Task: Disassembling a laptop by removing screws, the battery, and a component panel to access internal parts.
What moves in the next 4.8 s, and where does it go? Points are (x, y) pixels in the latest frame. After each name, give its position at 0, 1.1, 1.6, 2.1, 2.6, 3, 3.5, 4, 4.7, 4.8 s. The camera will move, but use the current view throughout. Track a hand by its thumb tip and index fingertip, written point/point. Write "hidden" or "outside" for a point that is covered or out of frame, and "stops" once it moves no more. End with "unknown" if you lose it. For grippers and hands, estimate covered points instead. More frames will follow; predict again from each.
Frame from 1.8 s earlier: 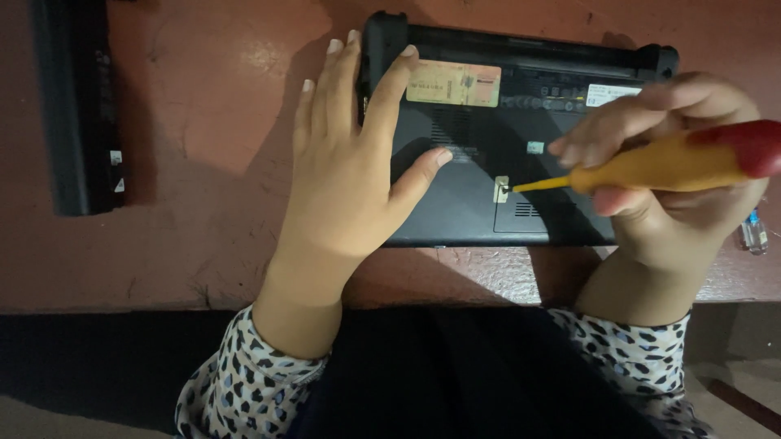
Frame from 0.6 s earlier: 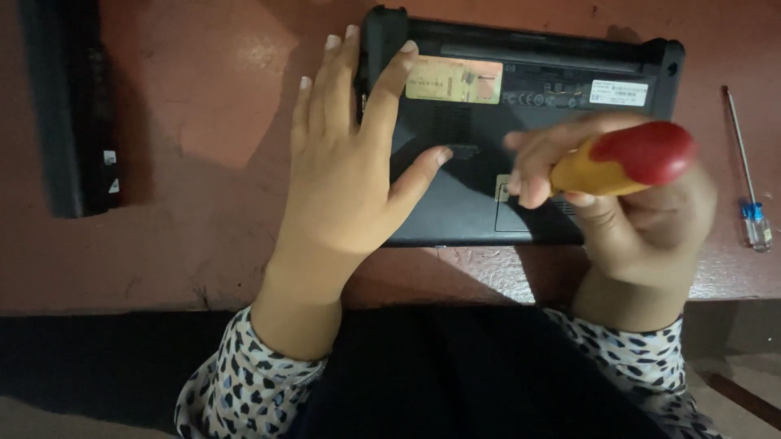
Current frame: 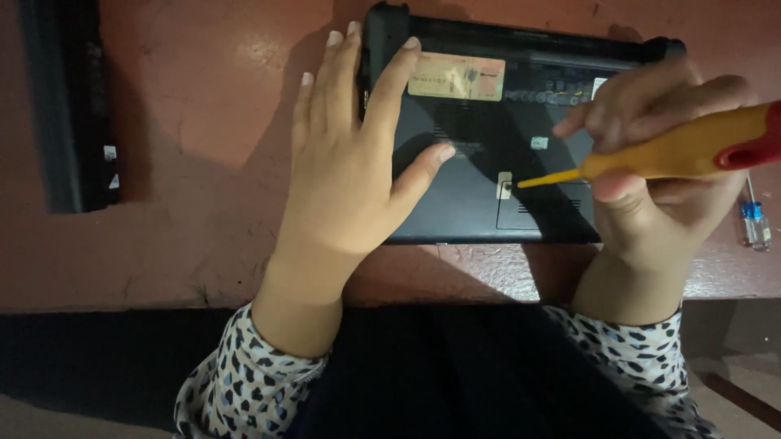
yellow screwdriver with red cap: (671, 150) outside (665, 119) stops
screwdriver with clear blue handle: (750, 195) (750, 195) outside outside hidden outside outside outside (732, 206) (719, 196)
small black memory cover panel: (543, 206) (543, 206) (543, 206) (543, 206) (543, 206) (543, 206) (543, 206) (543, 206) (294, 116) (262, 111)
left hand: (447, 144)/(413, 49) (447, 146)/(422, 50) (444, 147)/(422, 53) (441, 147)/(420, 54) (444, 141)/(424, 47) (455, 145)/(439, 59) (566, 213)/(562, 176) (576, 210)/(567, 176) (299, 143)/(320, 171) (280, 159)/(293, 159)
right hand: (600, 180)/(636, 125) (776, 125)/(761, 142) (735, 215)/outside unknown

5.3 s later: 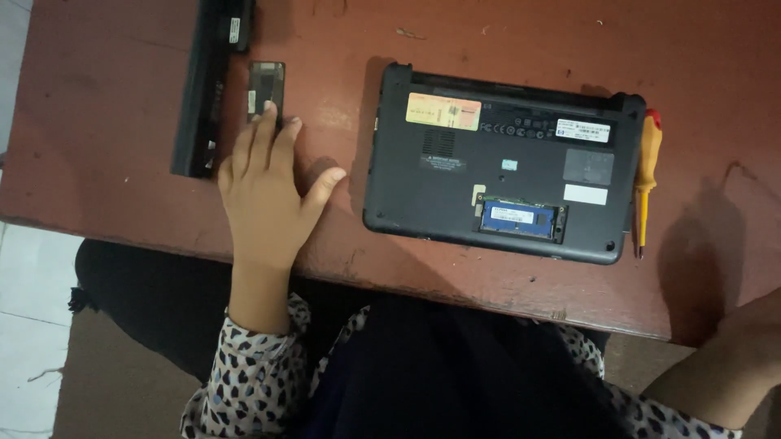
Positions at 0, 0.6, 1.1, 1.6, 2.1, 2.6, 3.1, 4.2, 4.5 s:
yellow screwdriver with red cap: (647, 171) (647, 171) (647, 171) (647, 171) (647, 171) (647, 171) (647, 171) (653, 164) outside
screwdriver with clear blue handle: (710, 209) (720, 171) (742, 155) stops
blue RAM module: (519, 218) (519, 218) (519, 218) (519, 218) (522, 216) (534, 213) (330, 78) (272, 93) (272, 93)
left hand: (338, 168)/(295, 122) (336, 171)/(297, 131) (456, 254)/(446, 141) (489, 246)/(497, 205) (494, 230)/(498, 199) (522, 204)/(511, 200) (312, 98)/(309, 101) (471, 232)/(470, 140) (466, 230)/(465, 164)
right hand: (762, 240)/(721, 227) (699, 238)/(697, 214) (657, 196)/(670, 147) (599, 217)/(569, 217) (585, 207)/(560, 216) (599, 203)/(634, 202) (629, 204)/(669, 197) (656, 199)/(673, 150) (769, 230)/outside

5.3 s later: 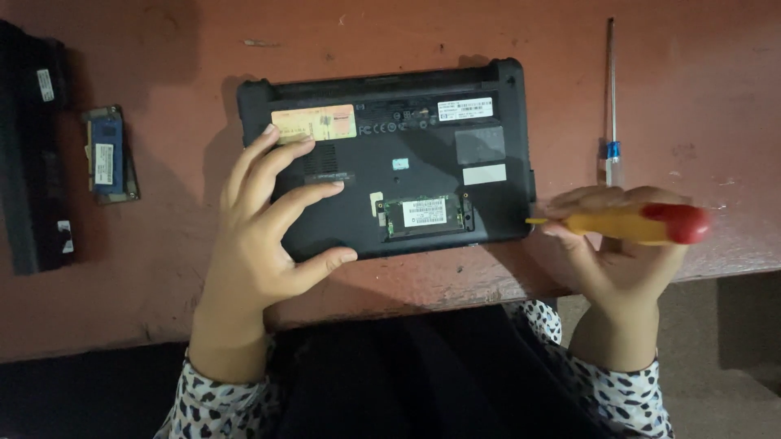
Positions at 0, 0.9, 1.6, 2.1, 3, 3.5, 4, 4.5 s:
yellow screwdriver with red cap: (620, 223) (627, 213) (633, 202) (627, 212) (642, 218) (614, 200) (618, 197) (594, 198)
right hand: (547, 223)/(572, 204) (591, 216)/(566, 213) (578, 216)/(665, 179) (589, 215)/(642, 183) (610, 197)/(664, 187) (586, 211)/(634, 173) (587, 207)/(669, 166) (563, 208)/(664, 186)

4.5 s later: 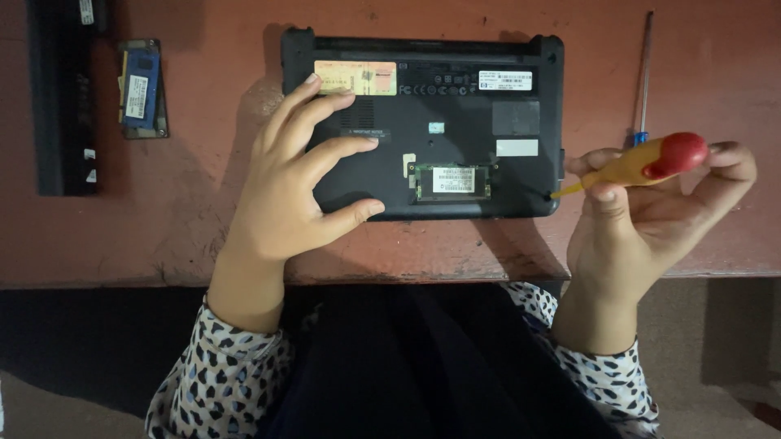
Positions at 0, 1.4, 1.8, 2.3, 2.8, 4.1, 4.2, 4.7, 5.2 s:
yellow screwdriver with red cap: (635, 167) (661, 164) (672, 183) (675, 182) (669, 166) (666, 140) (658, 140) (684, 160) (668, 163)
right hand: (600, 178)/(708, 158) (631, 175)/(714, 157) (630, 194)/(713, 144) (626, 179)/(729, 147) (656, 179)/(653, 170) (625, 148)/(675, 160) (627, 153)/(681, 153) (641, 170)/(701, 127) (623, 177)/(660, 144)

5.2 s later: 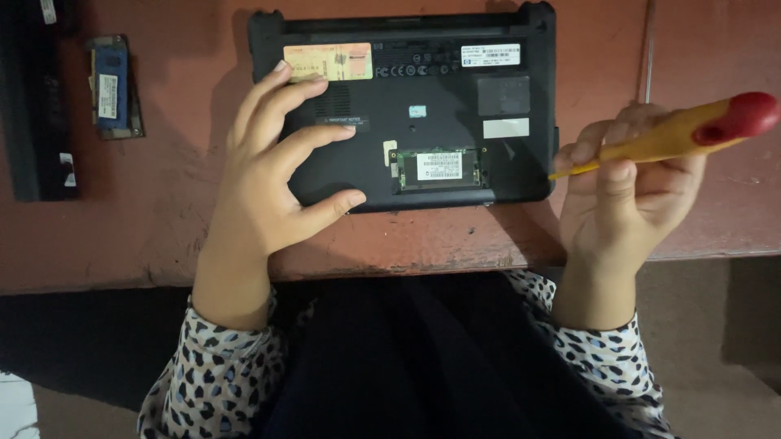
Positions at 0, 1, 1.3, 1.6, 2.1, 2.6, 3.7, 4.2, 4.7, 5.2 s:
yellow screwdriver with red cap: (665, 138) (696, 161) (681, 155) (679, 157) (672, 156) (673, 138) (671, 140) (692, 157) (646, 217) (615, 190)
tiny black screw: hidden hidden hidden hidden hidden hidden (542, 180) (545, 179) (461, 229) hidden
left hand: (366, 190)/(350, 134) (367, 194)/(349, 136) (366, 194)/(350, 137) (366, 194)/(350, 137) (366, 194)/(350, 136) (364, 193)/(348, 137) (365, 193)/(347, 137) (363, 193)/(347, 137) (473, 251)/(465, 208) (134, 137)/(142, 132)
right hand: (616, 156)/(656, 117) (706, 163)/(743, 113) (644, 164)/(710, 124) (629, 165)/(721, 118) (628, 162)/(718, 116) (628, 161)/(693, 108) (635, 154)/(708, 111) (692, 172)/(733, 125) (653, 234)/(659, 198) (632, 211)/(628, 180)

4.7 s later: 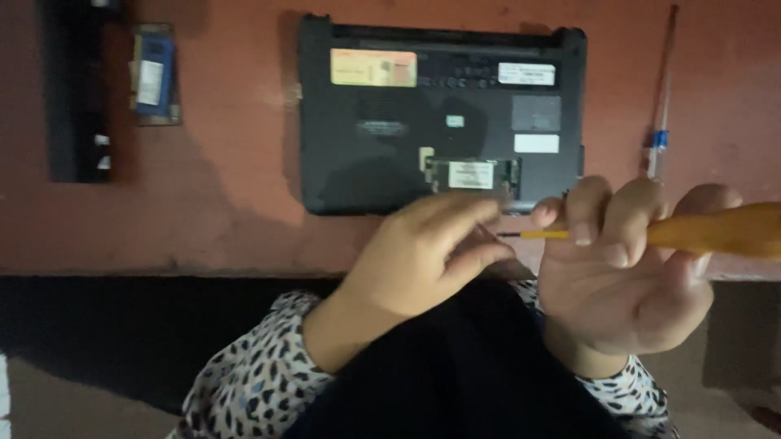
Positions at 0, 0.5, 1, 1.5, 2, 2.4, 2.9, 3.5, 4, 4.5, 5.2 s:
yellow screwdriver with red cap: (683, 232) (650, 205) (672, 208) (400, 173) (356, 178) (338, 163) (314, 139) (330, 135) (311, 148) (331, 137) (328, 153)
left hand: (505, 256)/(500, 214) (183, 122)/(191, 119) (134, 54)/(125, 33) (330, 240)/(326, 119) (333, 237)/(322, 120) (330, 234)/(316, 122) (326, 229)/(318, 123) stops
right hand: (686, 248)/(701, 214) (663, 226)/(666, 197) (671, 221)/(702, 161) (362, 197)/(369, 123) (318, 209)/(332, 152) (316, 191)/(309, 123) (279, 166)/(299, 135) (309, 169)/(333, 102) (280, 175)/(306, 141) (303, 168)/(318, 124) (295, 174)/(310, 142)

